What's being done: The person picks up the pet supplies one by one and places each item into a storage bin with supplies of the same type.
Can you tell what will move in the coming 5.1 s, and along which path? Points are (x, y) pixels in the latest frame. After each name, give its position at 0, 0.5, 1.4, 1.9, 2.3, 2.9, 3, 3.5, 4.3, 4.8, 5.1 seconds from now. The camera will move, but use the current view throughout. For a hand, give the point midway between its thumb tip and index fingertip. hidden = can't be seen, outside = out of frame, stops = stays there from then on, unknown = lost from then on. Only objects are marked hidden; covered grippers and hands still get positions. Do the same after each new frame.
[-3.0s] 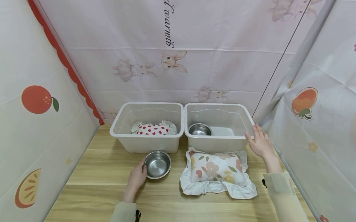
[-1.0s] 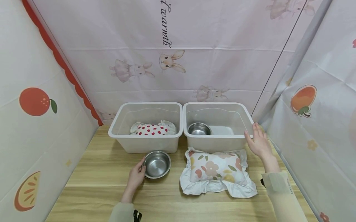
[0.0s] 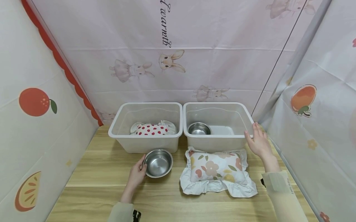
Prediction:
stainless steel pet bowl: (158, 163) (161, 162) (164, 162) (165, 161) (167, 160) (170, 158) (170, 158) (172, 156) (180, 154) (182, 152) (185, 149)
left hand: (144, 159) (146, 158) (149, 156) (151, 154) (152, 152) (155, 150) (156, 149) (157, 148) (164, 144) (168, 142) (170, 139)

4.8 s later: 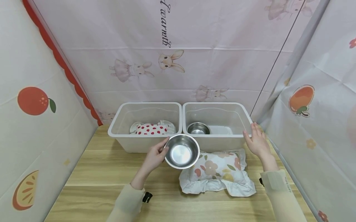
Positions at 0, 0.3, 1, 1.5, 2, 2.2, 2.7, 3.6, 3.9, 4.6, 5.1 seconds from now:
stainless steel pet bowl: (181, 151) (184, 148) (189, 143) (192, 141) (197, 138) (198, 137) (205, 134) (209, 129) (212, 128) (217, 124) (218, 121)
left hand: (167, 142) (169, 139) (173, 133) (177, 131) (181, 127) (183, 127) (190, 123) (195, 117) (197, 116) (203, 112) (203, 109)

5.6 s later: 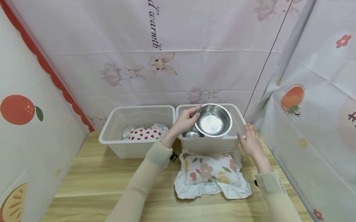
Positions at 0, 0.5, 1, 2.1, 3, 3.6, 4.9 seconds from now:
stainless steel pet bowl: (213, 120) (215, 117) (218, 114) (217, 104) (218, 100) (218, 99) (221, 100)
left hand: (198, 109) (201, 106) (204, 103) (204, 95) (204, 92) (204, 90) (208, 91)

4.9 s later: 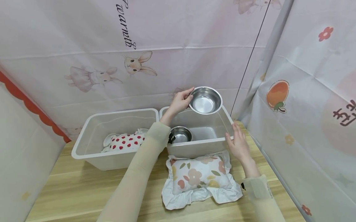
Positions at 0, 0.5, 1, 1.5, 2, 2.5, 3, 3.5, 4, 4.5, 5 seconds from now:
stainless steel pet bowl: (205, 101) (205, 101) (204, 102) (205, 105) (205, 109) (206, 112) (206, 116) (207, 122) (208, 123) stops
left hand: (191, 92) (191, 92) (191, 93) (192, 97) (193, 100) (194, 103) (195, 106) (197, 112) (198, 113) (200, 115) (198, 116)

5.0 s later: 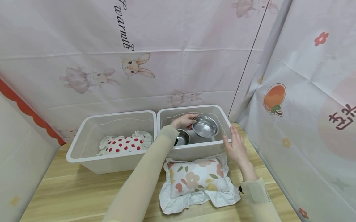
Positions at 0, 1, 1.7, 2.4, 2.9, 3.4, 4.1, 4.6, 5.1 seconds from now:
stainless steel pet bowl: (205, 127) (202, 130) (202, 132) (202, 134) stops
left hand: (195, 118) (194, 122) (194, 124) (194, 126) stops

